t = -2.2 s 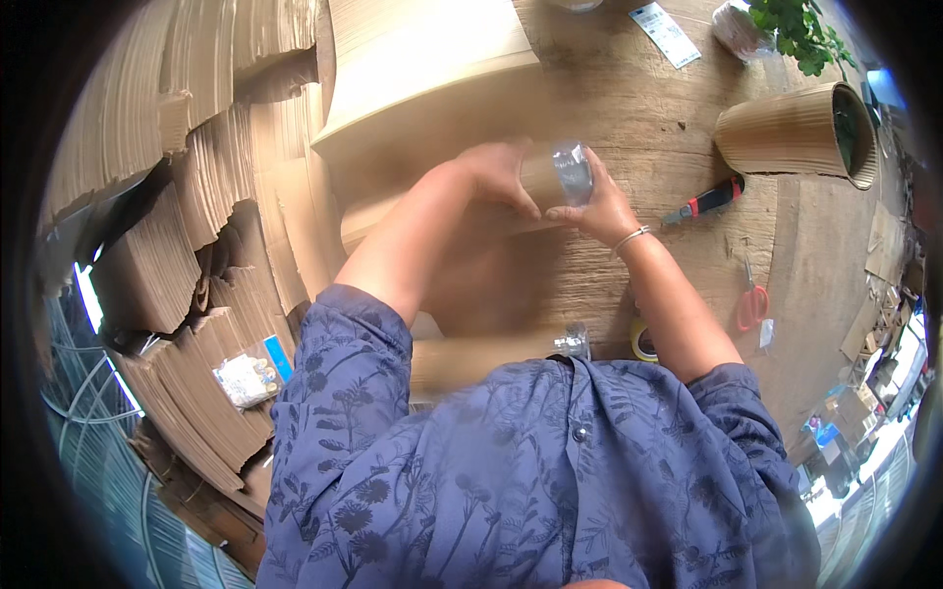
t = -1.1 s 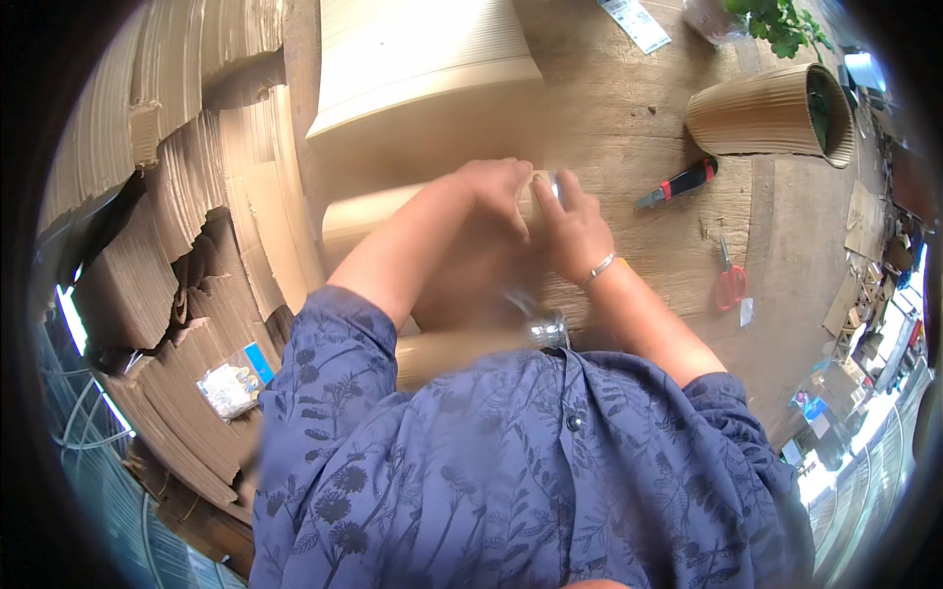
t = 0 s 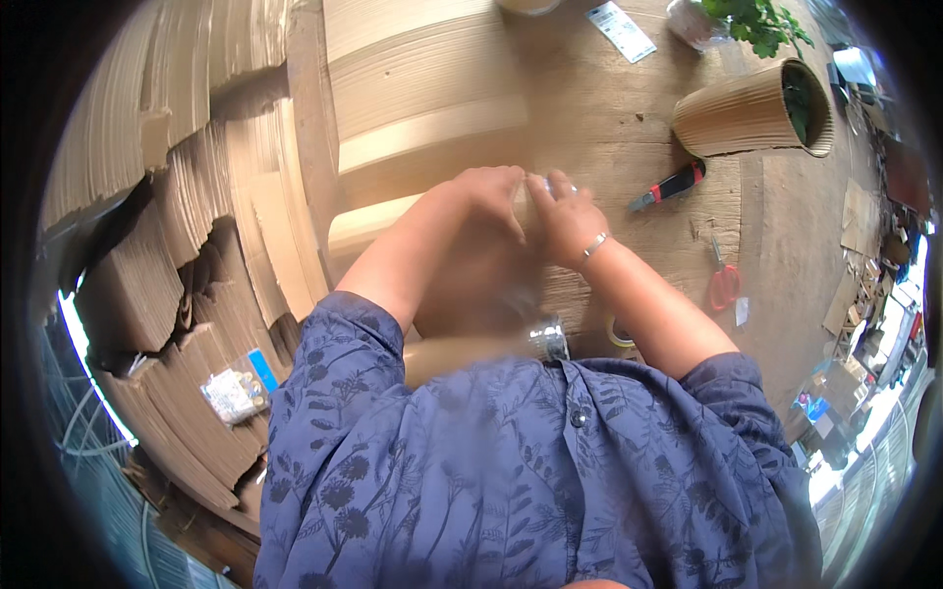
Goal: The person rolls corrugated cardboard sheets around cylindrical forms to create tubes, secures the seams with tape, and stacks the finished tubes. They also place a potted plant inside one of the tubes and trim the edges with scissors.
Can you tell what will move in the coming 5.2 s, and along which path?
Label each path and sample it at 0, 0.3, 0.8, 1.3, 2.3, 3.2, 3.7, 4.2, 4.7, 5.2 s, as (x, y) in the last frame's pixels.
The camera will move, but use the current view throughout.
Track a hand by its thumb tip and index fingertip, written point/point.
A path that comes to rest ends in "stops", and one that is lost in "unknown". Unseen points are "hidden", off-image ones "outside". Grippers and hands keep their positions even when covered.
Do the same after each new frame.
rolled cardboard tube with taped end: (446, 225) (448, 213) (447, 218) (454, 247) (454, 243) (453, 264) (457, 268) (455, 255) (457, 264) (442, 267)
corrugated cardboard sheet: (424, 88) (425, 71) (416, 83) (423, 108) (421, 111) (418, 125) (425, 108) (419, 125) stops
red and black utility knife: (670, 186) (670, 186) (670, 186) (670, 186) (670, 186) (670, 186) (670, 186) (656, 187) (581, 161) (382, 244)
left hand: (515, 240)/(518, 187) (513, 218)/(516, 154) (514, 239)/(512, 182) (519, 257)/(517, 197) (516, 255)/(520, 199) (517, 272)/(523, 217) (506, 270)/(500, 214) (503, 274)/(494, 201) (514, 282)/(502, 215) (515, 274)/(519, 229)
right hand: (542, 242)/(530, 176) (534, 221)/(523, 162) (531, 233)/(560, 179) (540, 253)/(525, 198) (530, 182)/(540, 167) (541, 202)/(546, 186) (535, 267)/(520, 208) (667, 186)/(656, 158) (600, 181)/(582, 149) (413, 233)/(383, 224)

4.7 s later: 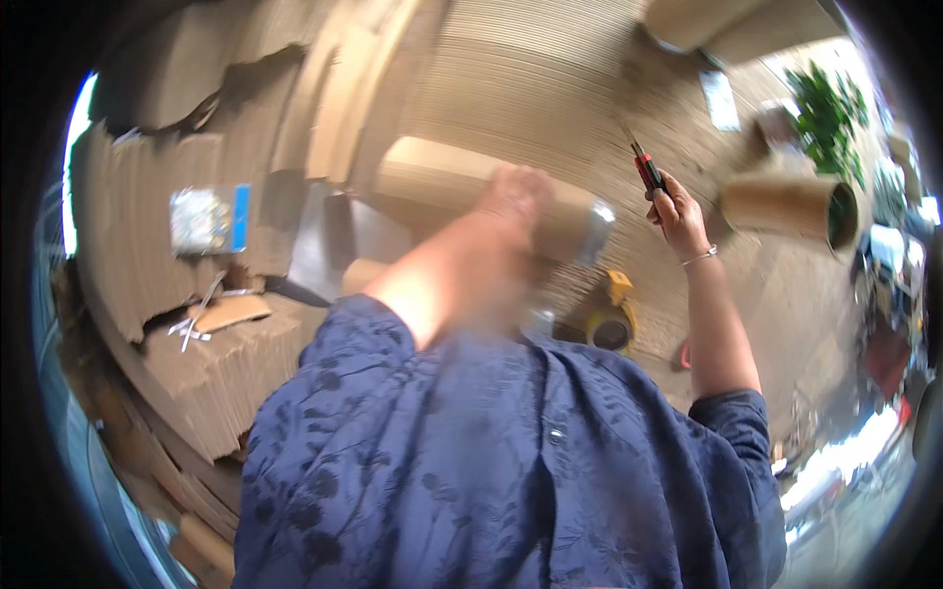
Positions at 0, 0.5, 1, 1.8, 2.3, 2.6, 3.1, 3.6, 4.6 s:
rolled cardboard tube with taped end: (489, 203) (471, 201) (488, 207) (490, 209) (491, 213) (488, 209) (495, 214) (464, 204) (467, 221)
corrugated cardboard sheet: (523, 74) (523, 74) (523, 74) (523, 74) (515, 76) (533, 54) stops
red and black utility knife: (648, 172) (441, 143) (501, 161) (632, 216) (654, 228) stops
left hand: (531, 246)/(553, 183) (536, 240)/(559, 203) (538, 246)/(557, 202) (526, 247)/(549, 196) (525, 260)/(546, 200) (528, 256)/(548, 199) (551, 183)/(551, 176) (540, 178)/(542, 174) (523, 242)/(539, 205)
right hand: (650, 200)/(647, 169) (466, 156)/(442, 134) (526, 175)/(502, 159) (631, 210)/(620, 189) (589, 108)/(591, 109) (569, 198)/(585, 158) (553, 261)/(560, 205) (543, 231)/(536, 200) (609, 326)/(628, 307)

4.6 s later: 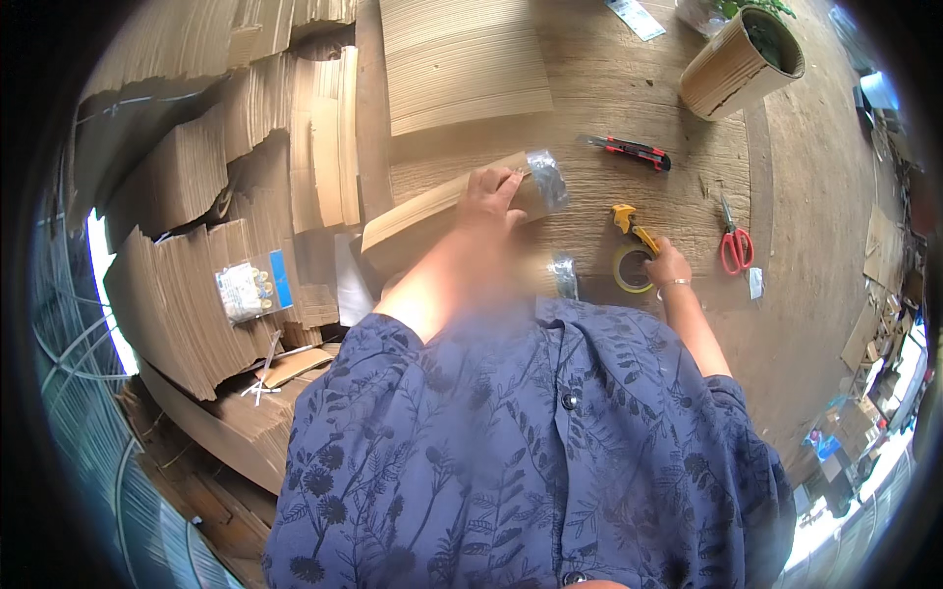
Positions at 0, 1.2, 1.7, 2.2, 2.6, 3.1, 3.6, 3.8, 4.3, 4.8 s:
rolled cardboard tube with taped end: (464, 215) (470, 228) (469, 221) (459, 209) (456, 214) (447, 190) (436, 175) (431, 168) (465, 200) (428, 181)
yellow tape dispenser: (637, 249) (532, 173) (546, 179) (551, 205) (576, 258) (528, 163) (561, 185) (540, 170) (556, 197) (538, 173)
left hand: (521, 214)/(518, 175) (539, 198)/(531, 173) (535, 200)/(528, 174) (530, 198)/(522, 141) (524, 198)/(508, 130) (483, 138)/(485, 130) (488, 160)/(455, 99) (477, 151)/(454, 96) (489, 168)/(491, 136) (480, 169)/(444, 109)
right hand: (643, 265)/(654, 241) (541, 171)/(547, 133) (561, 195)/(569, 150) (566, 239)/(569, 194) (589, 293)/(583, 242) (552, 194)/(536, 159) (578, 217)/(559, 176) (560, 203)/(544, 170) (576, 233)/(559, 192) (565, 212)/(542, 168)

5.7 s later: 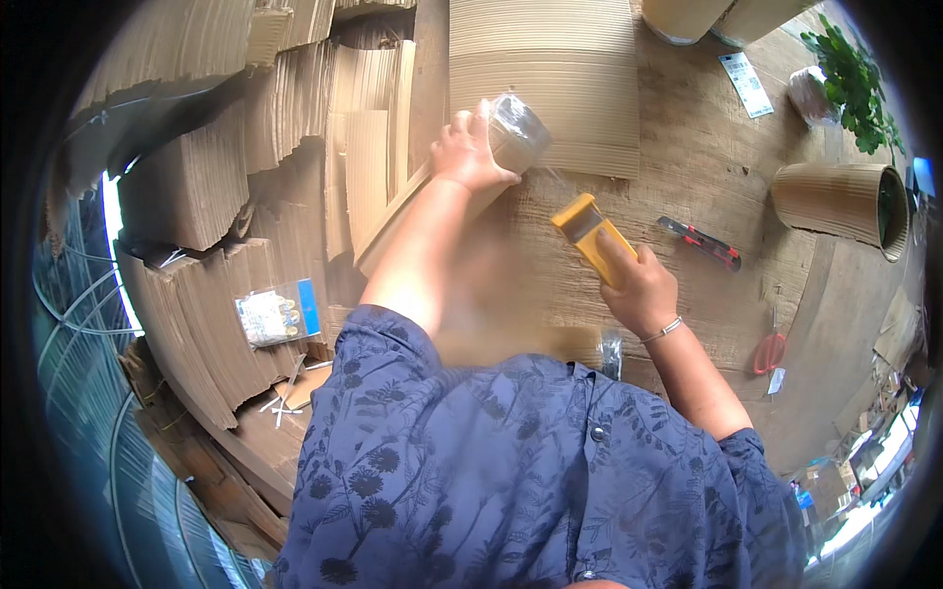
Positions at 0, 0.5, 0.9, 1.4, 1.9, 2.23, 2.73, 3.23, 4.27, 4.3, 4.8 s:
rolled cardboard tube with taped end: (449, 191) (466, 185) (511, 247) (495, 238) (476, 203) (446, 189) (447, 184) (517, 254) (498, 230) (504, 232) (539, 246)
yellow tape dispenser: (595, 241) (573, 188) (613, 265) (609, 268) (586, 212) (544, 166) (549, 171) (615, 273) (624, 259) (633, 265) (691, 284)
left hand: (513, 180)/(479, 100) (510, 165)/(503, 103) (558, 226)/(549, 169) (555, 221)/(517, 144) (508, 174)/(491, 119) (511, 172)/(468, 99) (497, 163)/(460, 97) (554, 222)/(552, 177) (543, 211)/(537, 141) (549, 216)/(544, 144) (589, 289)/(596, 218)
right hand: (603, 275)/(594, 230) (595, 223)/(582, 185) (624, 298)/(619, 260) (620, 315)/(613, 267) (607, 248)/(592, 211) (566, 203)/(550, 160) (566, 203)/(552, 169) (627, 311)/(621, 272) (632, 283)/(631, 248) (642, 292)/(646, 253) (695, 311)/(707, 271)

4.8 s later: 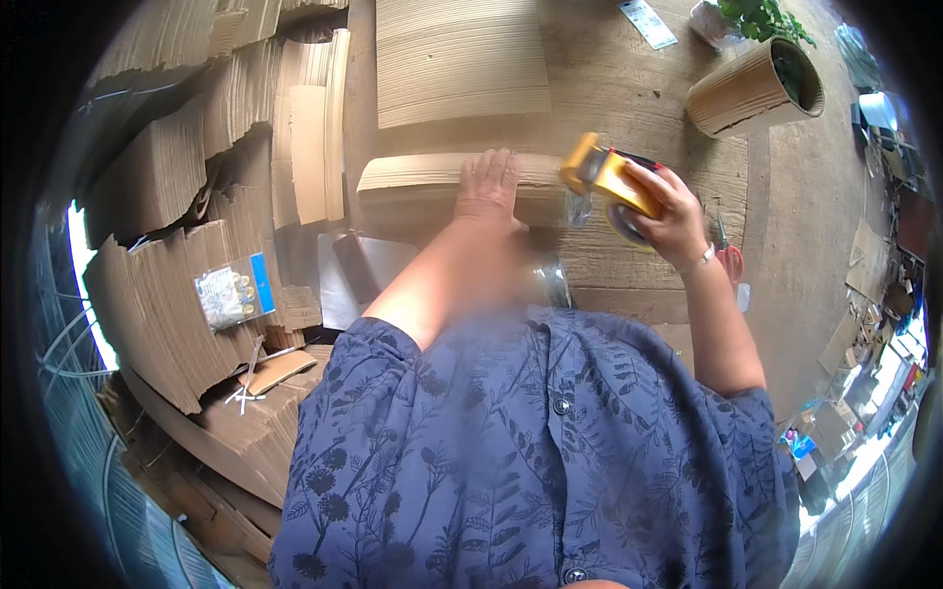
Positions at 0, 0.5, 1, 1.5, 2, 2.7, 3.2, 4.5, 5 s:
rolled cardboard tube with taped end: (469, 191) (464, 193) (460, 146) (464, 141) (480, 206) (477, 213) (475, 191) (471, 159) (461, 135)
yellow tape dispenser: (613, 183) (622, 201) (616, 163) (582, 253) (628, 257) (638, 207) (621, 276) (649, 280) (654, 246)
left hand: (525, 226)/(518, 156) (523, 224)/(535, 162) (553, 183)/(554, 114) (560, 155)/(557, 108) (535, 227)/(520, 157) (543, 251)/(561, 187) (564, 203)/(553, 153) (395, 174)/(378, 167) (415, 148)/(400, 142)
right hand: (625, 209)/(624, 165) (646, 213)/(624, 197) (624, 176)/(621, 142) (585, 259)/(577, 226) (643, 268)/(622, 228) (657, 214)/(632, 195) (628, 287)/(627, 254) (655, 297)/(656, 256) (659, 262)/(667, 219)

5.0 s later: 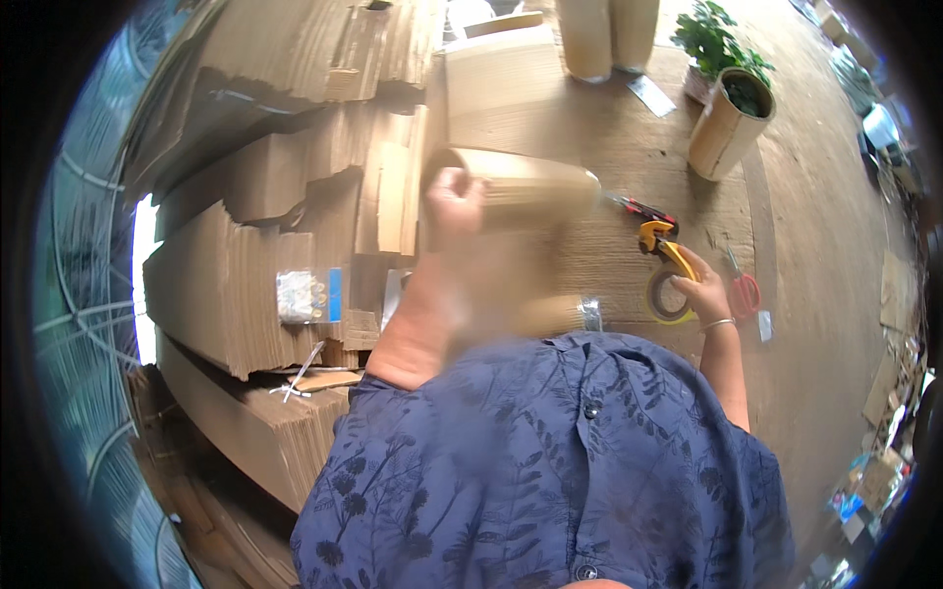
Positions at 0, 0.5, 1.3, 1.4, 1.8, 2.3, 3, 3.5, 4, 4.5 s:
rolled cardboard tube with taped end: (513, 188) (567, 171) (584, 263) (586, 267) (584, 264) (584, 264) (580, 266) (574, 263) (558, 261) (520, 270)
yellow tape dispenser: (667, 269) (681, 228) (669, 213) (663, 215) (647, 234) (643, 237) (634, 250) (625, 244) (648, 285) (589, 260)
left hand: (481, 182)/(470, 180) (572, 195)/(546, 140) (567, 253)/(589, 237) (573, 265)/(596, 249) (579, 206)/(585, 206) (524, 213)/(516, 199) (548, 282)/(545, 270) (527, 301)/(541, 289) (530, 297)/(527, 265) (497, 317)/(494, 279)
right hand: (672, 280)/(676, 247) (686, 248)/(703, 215) (681, 239)/(690, 190) (674, 243)/(682, 192) (661, 267)/(661, 212) (671, 262)/(649, 214) (666, 265)/(633, 226) (652, 249)/(616, 217) (683, 301)/(649, 263) (612, 259)/(575, 238)

